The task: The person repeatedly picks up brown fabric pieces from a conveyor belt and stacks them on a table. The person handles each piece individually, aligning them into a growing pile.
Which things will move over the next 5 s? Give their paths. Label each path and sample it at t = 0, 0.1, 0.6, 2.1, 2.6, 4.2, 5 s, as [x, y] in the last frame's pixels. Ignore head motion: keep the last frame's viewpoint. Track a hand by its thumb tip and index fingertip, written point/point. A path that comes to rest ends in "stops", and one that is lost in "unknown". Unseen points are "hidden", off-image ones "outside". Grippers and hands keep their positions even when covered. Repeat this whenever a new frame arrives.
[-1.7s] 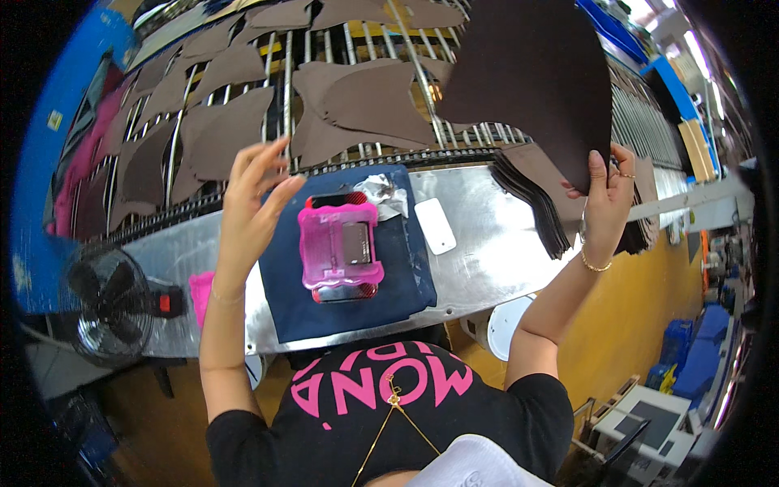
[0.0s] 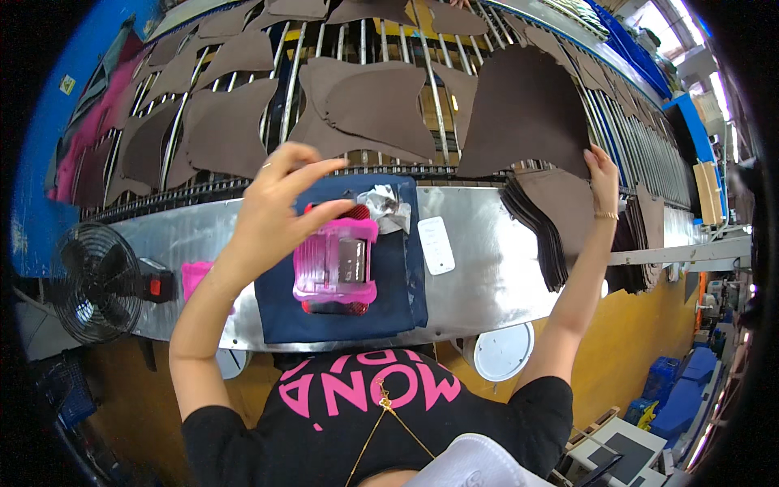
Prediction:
brown fabric piece: [526, 116] [515, 103] [446, 133] stops
brown fabric piece: [561, 205] [561, 205] [561, 205] [258, 173] [413, 253] [462, 92] [451, 89]
left hand: [345, 208]/[341, 168] [289, 197]/[280, 159] [234, 203]/[226, 171] [157, 226]/[158, 212] [308, 237]/[308, 230] [269, 147]/[258, 102] [255, 195]/[240, 157]
right hand: [585, 153]/[584, 144] [567, 130]/[567, 124] [564, 166]/[576, 158] [360, 238]/[346, 226] [471, 282]/[472, 272] [498, 108]/[505, 112] [581, 243]/[591, 247]

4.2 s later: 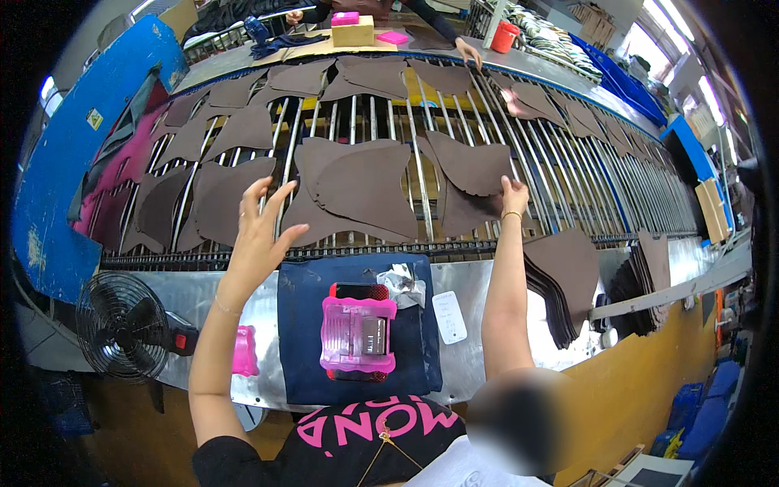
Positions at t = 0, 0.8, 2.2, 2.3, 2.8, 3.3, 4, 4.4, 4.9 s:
brown fabric piece: [565, 263] [565, 263] [567, 263] [567, 261] [570, 256] [368, 191] [401, 317] [549, 335] [342, 78]
left hand: [300, 229]/[289, 187] [286, 270]/[272, 235] [282, 287]/[265, 253] [283, 288]/[266, 254] [287, 284]/[272, 246] [238, 268]/[238, 274] [308, 309]/[306, 305] [409, 326]/[412, 308] [304, 297]/[299, 270]
right hand: [506, 177]/[514, 181] [588, 301]/[599, 303] [575, 306]/[587, 312] [576, 305]/[589, 312] [592, 287]/[594, 284] [414, 296]/[419, 275] [462, 341]/[457, 333] [598, 330]/[600, 316] [392, 105]/[398, 98]

